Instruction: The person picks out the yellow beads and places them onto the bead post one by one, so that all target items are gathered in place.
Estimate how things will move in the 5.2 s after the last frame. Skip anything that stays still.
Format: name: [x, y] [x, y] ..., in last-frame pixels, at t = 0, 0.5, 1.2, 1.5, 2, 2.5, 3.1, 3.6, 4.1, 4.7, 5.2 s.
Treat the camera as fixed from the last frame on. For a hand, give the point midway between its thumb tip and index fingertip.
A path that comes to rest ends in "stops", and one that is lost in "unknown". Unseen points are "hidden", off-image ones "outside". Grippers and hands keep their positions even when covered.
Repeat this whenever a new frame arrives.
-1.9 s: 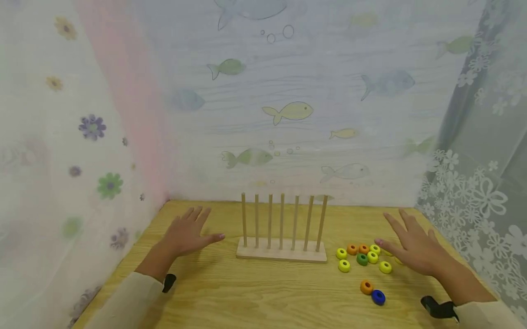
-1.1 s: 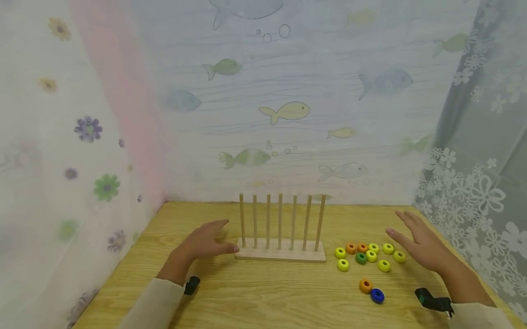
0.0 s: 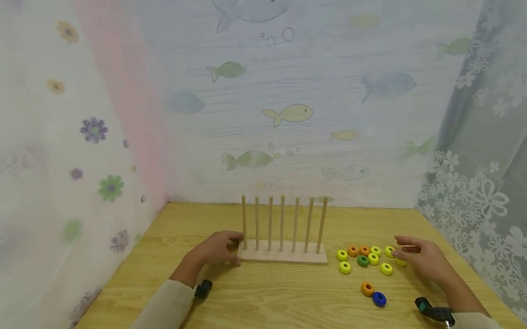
yellow bead: [390, 251] [390, 251] [390, 251] [390, 251] [390, 252] [390, 247] [384, 236] [378, 225] [372, 216] [363, 209] [356, 200]
right hand: [391, 244] [390, 250] [387, 253] [388, 253] [387, 252] [387, 248] [382, 236] [376, 226] [371, 218] [362, 211] [354, 203]

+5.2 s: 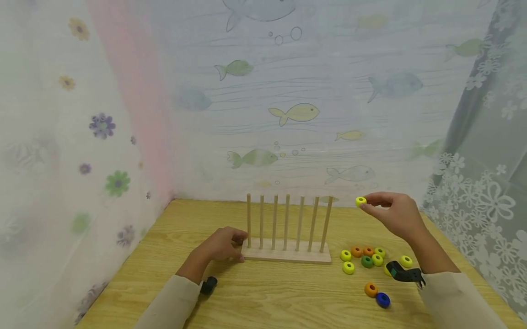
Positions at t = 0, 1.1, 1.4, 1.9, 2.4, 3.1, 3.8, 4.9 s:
yellow bead: [361, 201] [341, 193] [335, 190] [329, 187] [320, 185] [305, 181] [289, 181] [265, 185]
right hand: [359, 204] [340, 195] [333, 192] [328, 189] [319, 187] [303, 182] [286, 182] [264, 186]

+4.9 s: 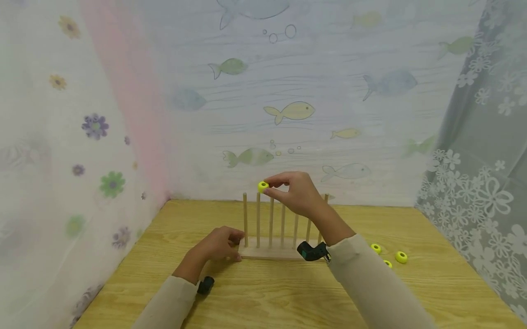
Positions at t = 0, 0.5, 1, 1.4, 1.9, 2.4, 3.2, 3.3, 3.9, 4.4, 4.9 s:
yellow bead: [263, 186] [253, 188] [247, 190] [244, 190] [244, 191] [246, 191] [244, 193] [244, 193] [244, 196] [246, 244] [246, 244]
right hand: [261, 188] [252, 189] [245, 190] [244, 191] [243, 191] [243, 192] [244, 193] [244, 194] [245, 195] [245, 193] [247, 191]

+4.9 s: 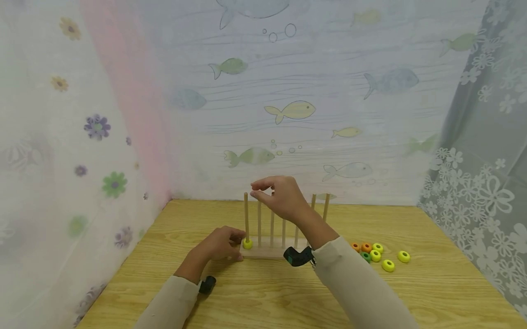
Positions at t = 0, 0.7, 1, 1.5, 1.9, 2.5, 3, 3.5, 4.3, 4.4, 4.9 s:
right hand: [248, 191] [262, 189] [270, 189] [283, 188] [294, 189] [308, 194] [318, 201] [334, 211] [366, 223] [370, 224] [396, 242]

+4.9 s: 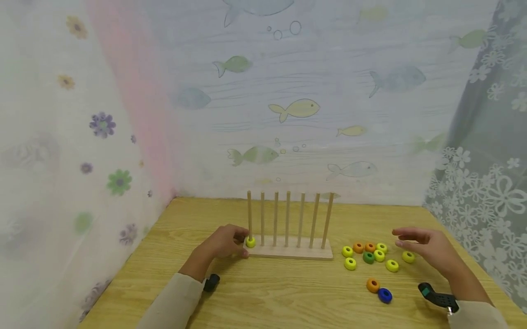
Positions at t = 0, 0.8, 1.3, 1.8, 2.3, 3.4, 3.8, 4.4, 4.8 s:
yellow bead: [408, 257] [408, 257] [407, 253] [408, 253] [408, 253] [406, 247] [403, 241] [399, 229] [396, 221]
right hand: [393, 236] [399, 241] [399, 245] [396, 249] [397, 250] [397, 244] [395, 240] [393, 228] [391, 220]

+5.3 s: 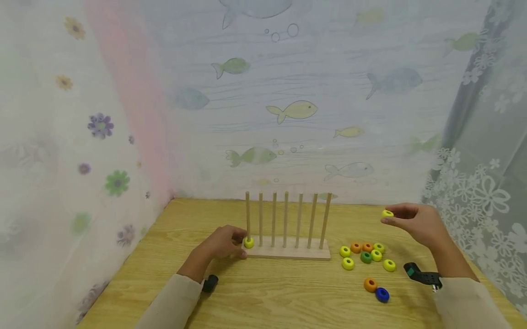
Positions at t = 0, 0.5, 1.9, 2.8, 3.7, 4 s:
yellow bead: [387, 215] [379, 208] [362, 192] [347, 185] [328, 182] [322, 180]
right hand: [382, 215] [374, 208] [356, 193] [344, 186] [324, 183] [318, 181]

